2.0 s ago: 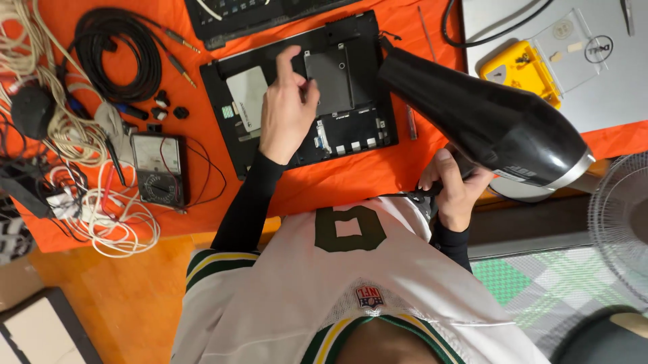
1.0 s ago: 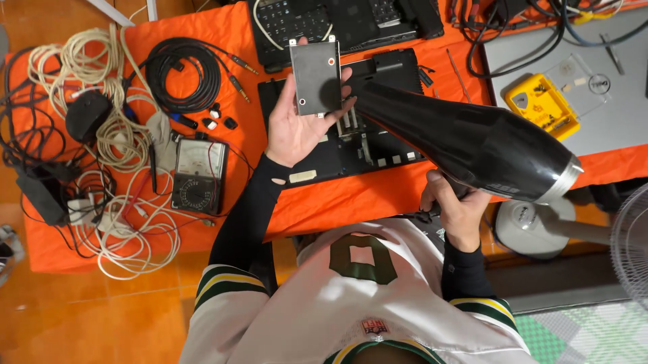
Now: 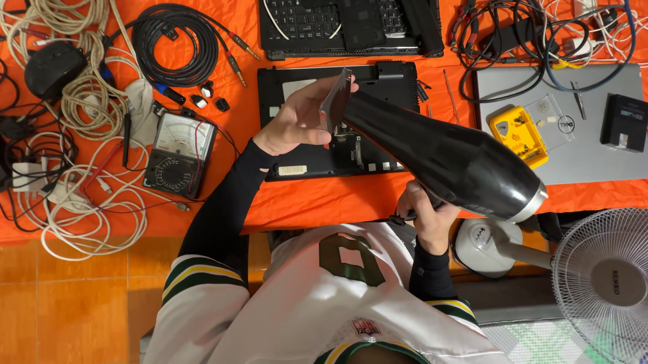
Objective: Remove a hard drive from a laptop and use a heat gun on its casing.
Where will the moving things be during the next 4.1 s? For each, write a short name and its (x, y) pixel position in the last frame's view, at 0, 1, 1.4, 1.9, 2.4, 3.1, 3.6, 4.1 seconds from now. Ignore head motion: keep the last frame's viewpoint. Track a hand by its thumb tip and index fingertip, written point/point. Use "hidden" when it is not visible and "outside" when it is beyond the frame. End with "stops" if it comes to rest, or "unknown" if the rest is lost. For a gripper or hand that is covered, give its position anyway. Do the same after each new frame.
black hair dryer: (451, 159) (436, 164) (431, 164) (439, 164) (438, 164) (441, 159) stops
right hand: (414, 186)/(419, 173) (405, 187)/(408, 180) (402, 188)/(403, 185) (409, 186)/(415, 171) (410, 190)/(410, 182) (409, 185)/(411, 178) (410, 186)/(411, 175) (409, 181)/(417, 170)

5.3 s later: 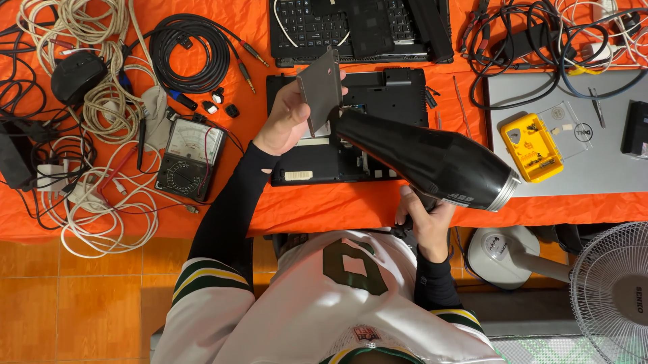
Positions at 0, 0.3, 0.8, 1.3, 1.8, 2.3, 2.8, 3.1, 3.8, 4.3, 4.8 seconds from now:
left hand: (305, 112)/(332, 71) (294, 104)/(329, 70) (291, 107)/(330, 73) (297, 110)/(323, 52) (297, 108)/(320, 52) (303, 112)/(322, 57) (298, 108)/(324, 60) (301, 111)/(328, 65) (306, 115)/(328, 66) (307, 121)/(331, 67) (310, 120)/(334, 66)
right hand: (405, 189)/(407, 190) (403, 189)/(407, 182) (401, 189)/(409, 176) (397, 192)/(398, 194) (404, 188)/(407, 184) (406, 186)/(411, 178) (404, 186)/(414, 172) (401, 188)/(406, 179) (403, 184)/(408, 178) (403, 186)/(408, 182) (408, 182)/(415, 171)

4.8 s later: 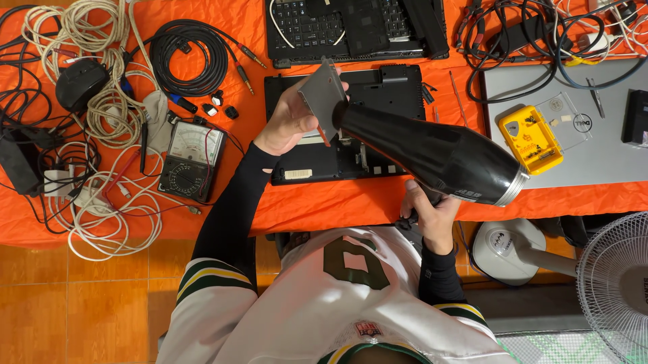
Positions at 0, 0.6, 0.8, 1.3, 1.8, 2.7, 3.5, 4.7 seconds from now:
metal hard drive caddy: (323, 98) (335, 112) (339, 116) (339, 120) (340, 115) (339, 111) (339, 112) (315, 72)
black hair dryer: (432, 155) (439, 157) (442, 157) (443, 159) (445, 159) (443, 160) (443, 156) (437, 152)
left hand: (311, 123)/(334, 72) (326, 141)/(347, 92) (329, 146)/(352, 97) (326, 137)/(350, 94) (326, 129)/(346, 108) (325, 120)/(340, 107) (325, 127)/(349, 88) (312, 102)/(298, 40)

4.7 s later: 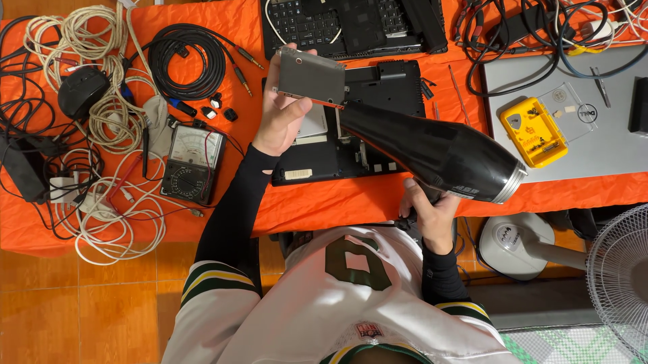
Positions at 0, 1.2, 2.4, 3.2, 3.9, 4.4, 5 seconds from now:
metal hard drive caddy: (311, 77) (306, 96) (327, 108) (324, 81) (328, 98) (338, 108) (320, 99)
black hair dryer: (435, 152) (414, 158) (432, 156) (424, 153) (437, 156) (435, 159) (424, 153)
left hand: (309, 106)/(294, 46) (302, 91)/(319, 66) (324, 127)/(346, 80) (282, 71)/(307, 46) (314, 108)/(338, 76) (328, 136)/(350, 92) (309, 121)/(331, 73)
right hand: (409, 182)/(411, 183) (393, 187)/(394, 182) (407, 185)/(408, 179) (400, 181)/(402, 177) (408, 185)/(409, 179) (408, 188)/(411, 178) (404, 182)/(408, 176)

